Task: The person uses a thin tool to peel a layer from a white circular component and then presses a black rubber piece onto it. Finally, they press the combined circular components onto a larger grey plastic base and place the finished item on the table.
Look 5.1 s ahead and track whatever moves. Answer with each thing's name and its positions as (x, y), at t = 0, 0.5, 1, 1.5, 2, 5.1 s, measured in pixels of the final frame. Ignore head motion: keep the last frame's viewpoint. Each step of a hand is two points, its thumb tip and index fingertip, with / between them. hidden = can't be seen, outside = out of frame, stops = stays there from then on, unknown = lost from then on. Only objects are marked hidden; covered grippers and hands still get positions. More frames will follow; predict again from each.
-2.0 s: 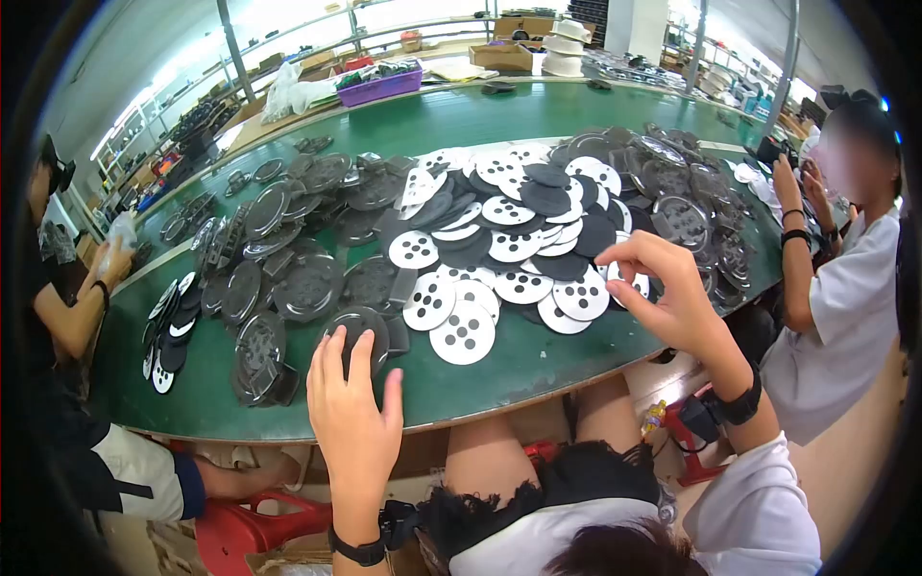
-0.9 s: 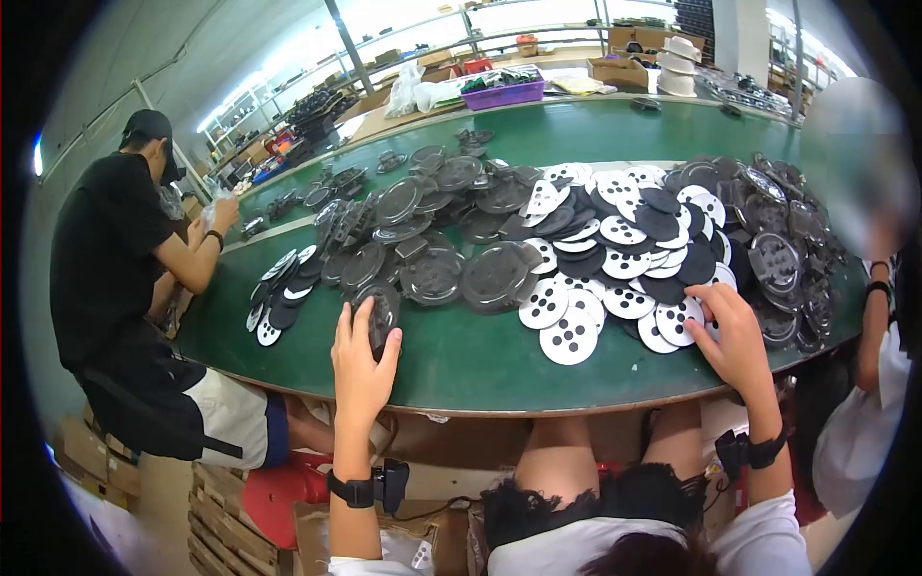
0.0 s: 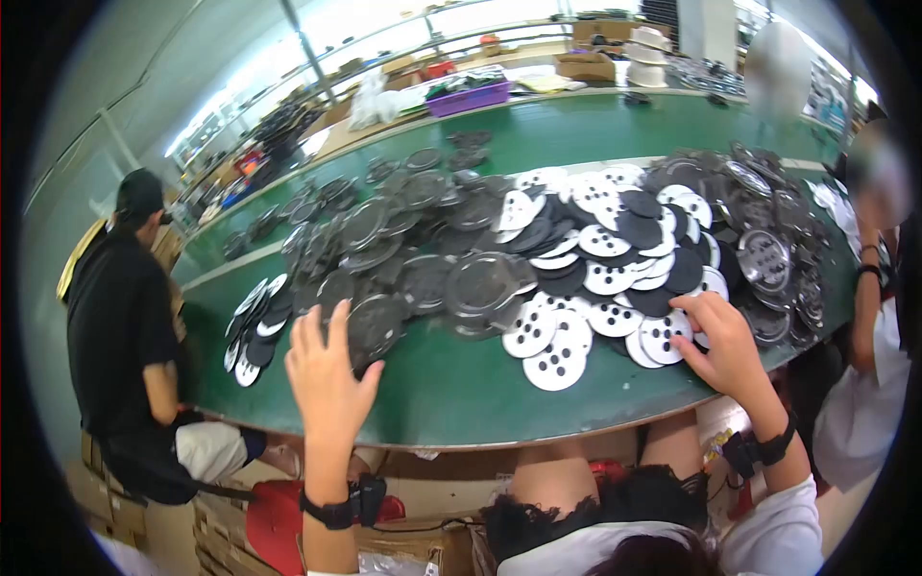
grey round plastic base: (765, 259) (765, 259) (765, 259) (768, 256) (758, 238) (769, 239)
left hand: (374, 366)/(343, 306) (463, 339)/(471, 290) (469, 341)/(476, 273) (634, 363)/(649, 295) (627, 347)/(646, 289) (626, 333)/(612, 341)
right hand: (678, 342)/(681, 307) (678, 339)/(691, 302) (681, 340)/(696, 305) (735, 275)/(746, 248) (740, 253)/(747, 229) (701, 445)/(701, 440)

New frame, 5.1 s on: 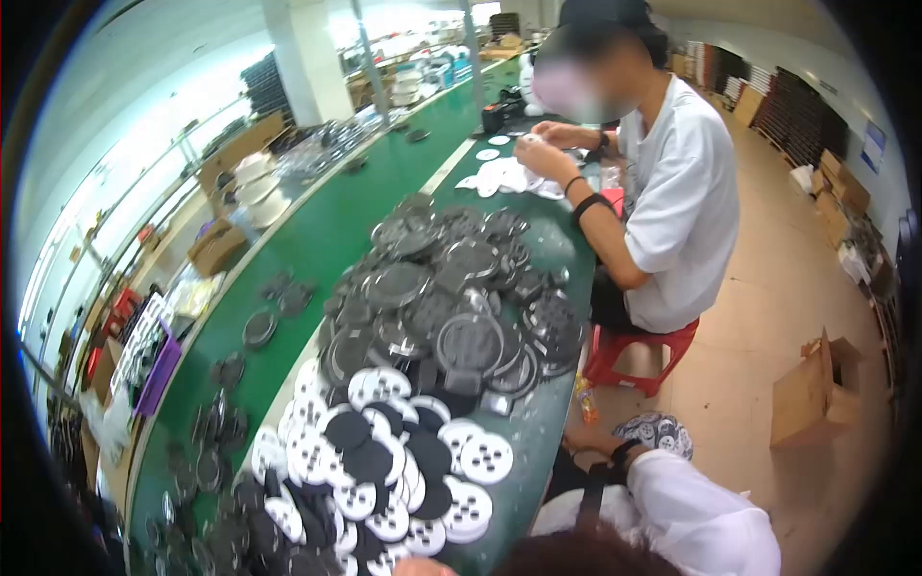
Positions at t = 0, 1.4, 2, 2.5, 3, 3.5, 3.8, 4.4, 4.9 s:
grey round plastic base: hidden hidden hidden hidden (184, 395) outside outside outside hidden
bunch of grey plastic bases: hidden hidden hidden hidden hidden (264, 324) (231, 309) outside outside
bunch of grey plastic bases: hidden hidden hidden hidden hidden hidden hidden (175, 541) (223, 449)
left hand: (444, 568)/(443, 575) outside outside outside/(314, 571) (330, 561)/(328, 561) (337, 557)/(329, 557) (335, 559)/(327, 561) (354, 575)/outside (353, 569)/(345, 571)
right hand: (572, 435)/(567, 432) (354, 507)/(346, 506) (349, 515)/(346, 516) (188, 504)/(174, 469) (250, 322)/(284, 292) (248, 322)/(272, 310) (219, 301)/(242, 280) outside (215, 449)/(203, 396)

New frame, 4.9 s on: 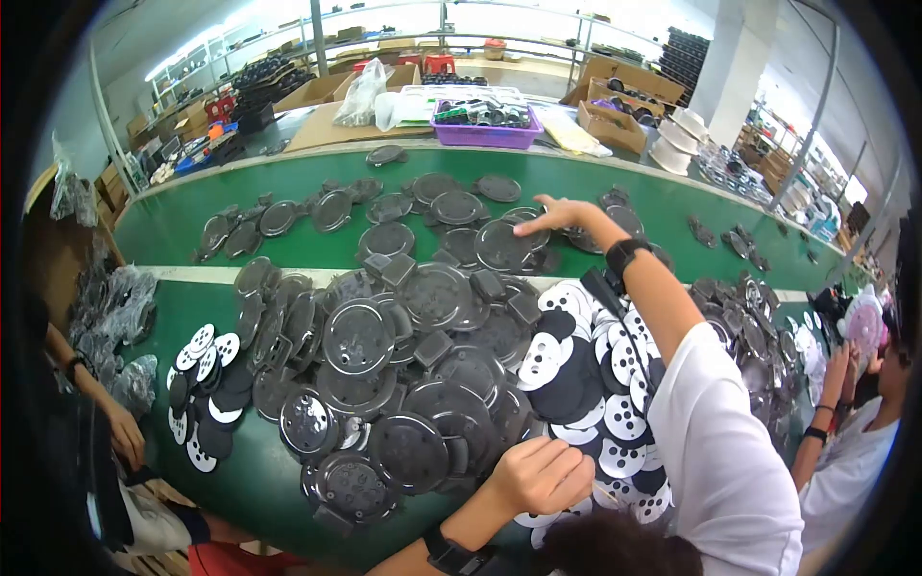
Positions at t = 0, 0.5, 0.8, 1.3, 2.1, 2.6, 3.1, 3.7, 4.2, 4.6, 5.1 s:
bunch of grey plastic bases: (504, 242) (540, 218) (536, 168) (438, 386) (438, 386) (438, 386) (438, 386) hidden hidden hidden hidden
bunch of grey plastic bases: hidden hidden hidden hidden (514, 201) (537, 198) (419, 244) (454, 377) stops
bunch of grey plastic bases: hidden hidden hidden hidden (423, 208) (423, 208) (463, 208) (495, 210) (494, 172) (332, 430) (332, 430)
right hand: (515, 237)/(536, 197) (540, 225)/(568, 186) (540, 189)/(553, 145) (443, 250)/(438, 184) (495, 193)/(523, 171) (523, 186)/(557, 178) (408, 205)/(415, 203) (481, 208)/(511, 183) (488, 171)/(512, 159) (386, 253)/(412, 234) (444, 219)/(471, 199)

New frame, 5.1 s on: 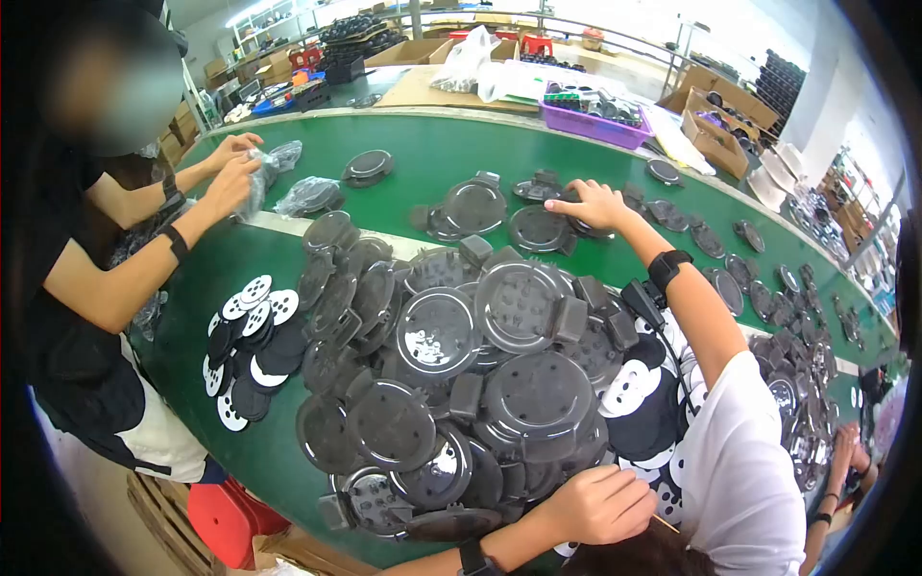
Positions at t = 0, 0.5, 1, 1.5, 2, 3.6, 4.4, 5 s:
bunch of grey plastic bases: (540, 228) (571, 207) (481, 328) (504, 346) (504, 346) (504, 346) (504, 346) hidden
bunch of grey plastic bases: hidden hidden hidden hidden hidden (616, 261) (570, 300) (531, 335)
right hand: (548, 209)/(576, 193) (580, 195)/(615, 186) (486, 311)/(491, 234) (504, 274)/(496, 216) (513, 293)/(496, 237) (623, 218)/(637, 217) (485, 182)/(484, 232) (430, 402)/(397, 370)

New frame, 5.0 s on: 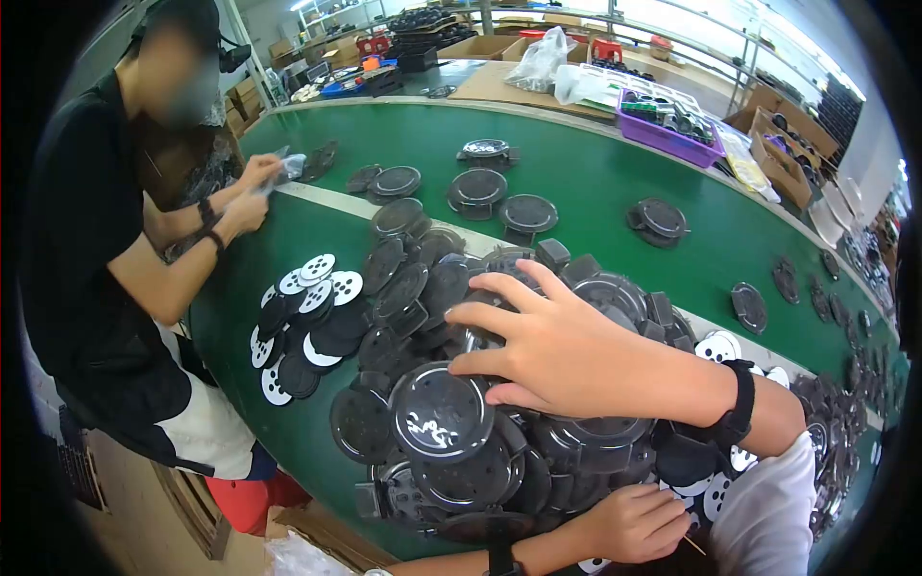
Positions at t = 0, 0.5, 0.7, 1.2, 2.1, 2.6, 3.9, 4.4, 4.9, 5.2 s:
bunch of grey plastic bases: (609, 349) (578, 367) (578, 367) (578, 367) (578, 367) (578, 367) hidden hidden hidden hidden
bunch of grey plastic bases: (660, 219) (660, 219) (692, 235) (656, 209) (573, 214) (486, 330) (473, 322) (435, 338) stops
bunch of grey plastic bases: hidden hidden hidden hidden hidden hidden (572, 232) (572, 232) (572, 232) (630, 244)
right hand: (495, 404)/(467, 368) (661, 205)/(664, 168) (679, 233)/(704, 192) (646, 237)/(658, 187) (588, 275)/(555, 168) (539, 275)/(508, 183) (607, 450)/(508, 421) (568, 463)/(525, 421) (600, 252)/(590, 208) (624, 272)/(617, 223)

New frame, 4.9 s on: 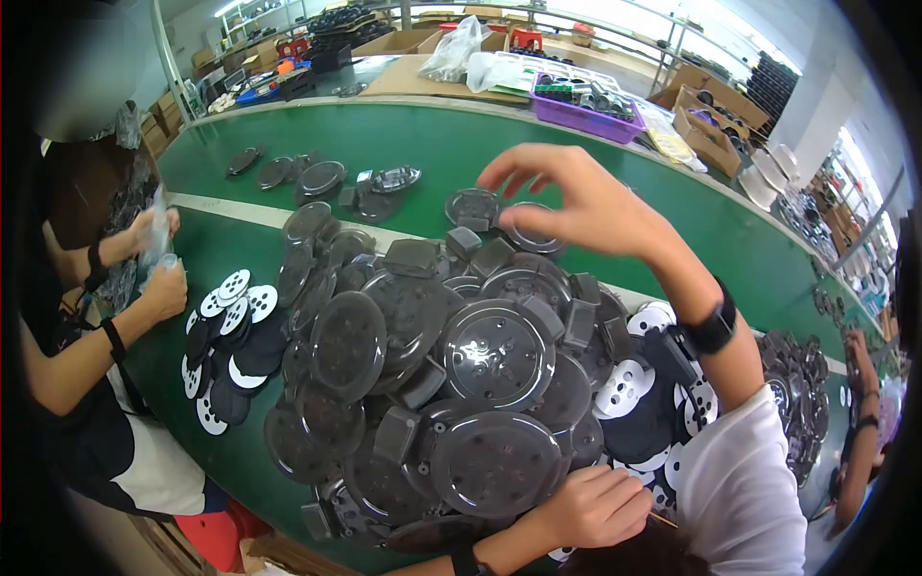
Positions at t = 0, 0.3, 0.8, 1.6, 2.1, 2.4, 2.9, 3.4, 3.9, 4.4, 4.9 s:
bunch of grey plastic bases: (533, 228) (546, 226) (575, 234) (546, 213) (524, 166) (506, 196) (516, 184) (470, 201) (505, 164) (676, 226) (525, 415)
left hand: (645, 505)/(641, 497) (641, 505)/(639, 496) (641, 505)/(638, 497) (644, 507)/(642, 496) (642, 506)/(642, 495) (642, 507)/(644, 495) (643, 510)/(645, 495) (643, 511)/(645, 496) (639, 500)/(637, 500) (645, 513)/(648, 519) (648, 527)/(660, 530)
right hand: (509, 235)/(495, 191) (544, 254)/(533, 205) (574, 253)/(556, 208) (553, 244)/(545, 195) (524, 208)/(519, 150) (511, 226)/(512, 176) (521, 209)/(529, 162) (482, 233)/(480, 176) (520, 184)/(522, 128) (689, 311)/(686, 136) (482, 490)/(470, 310)

